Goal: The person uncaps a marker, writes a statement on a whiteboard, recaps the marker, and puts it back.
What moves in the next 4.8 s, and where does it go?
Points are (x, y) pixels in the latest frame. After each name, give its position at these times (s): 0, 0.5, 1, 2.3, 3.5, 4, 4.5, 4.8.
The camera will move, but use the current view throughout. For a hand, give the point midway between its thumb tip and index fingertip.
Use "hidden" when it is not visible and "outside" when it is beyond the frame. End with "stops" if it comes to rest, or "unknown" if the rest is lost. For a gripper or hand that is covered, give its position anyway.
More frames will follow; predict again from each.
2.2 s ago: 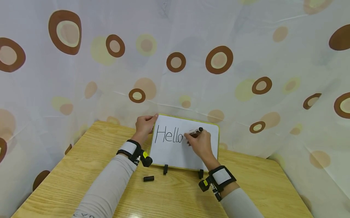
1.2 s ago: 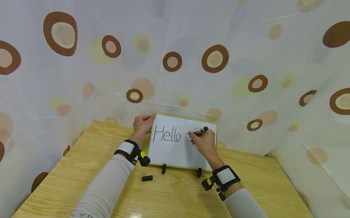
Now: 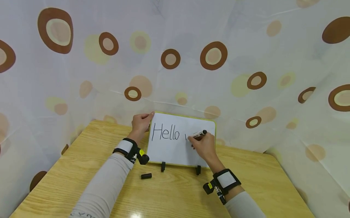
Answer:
black and white marker: (197, 135) (199, 134) (200, 131) (204, 132) (207, 129) (207, 130) (207, 132) (206, 133)
right hand: (193, 137) (195, 135) (195, 133) (199, 133) (203, 130) (202, 130) (202, 133) (201, 134)

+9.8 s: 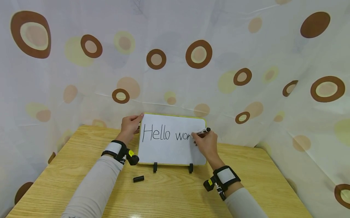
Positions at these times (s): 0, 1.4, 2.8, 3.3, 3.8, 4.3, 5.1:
black and white marker: (201, 132) (209, 131) (207, 132) (207, 132) (206, 130) (205, 130) (205, 134)
right hand: (196, 134) (204, 131) (202, 134) (202, 133) (201, 131) (200, 129) (201, 135)

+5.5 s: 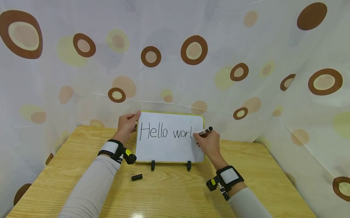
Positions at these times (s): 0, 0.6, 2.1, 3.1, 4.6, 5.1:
black and white marker: (203, 132) (210, 130) (206, 129) (209, 127) (208, 129) (209, 130)
right hand: (198, 134) (204, 132) (202, 131) (204, 129) (203, 132) (204, 134)

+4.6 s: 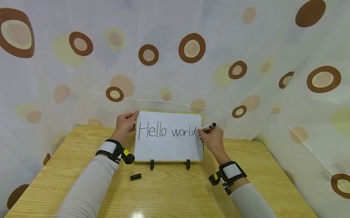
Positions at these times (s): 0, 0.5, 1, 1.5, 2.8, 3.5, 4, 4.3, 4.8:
black and white marker: (207, 127) (207, 129) (211, 127) (212, 125) (210, 126) (211, 130) (210, 131) (211, 131) (214, 132)
left hand: (143, 113) (143, 112) (143, 113) (143, 113) (143, 113) (143, 113) (143, 113) (143, 112) (135, 116)

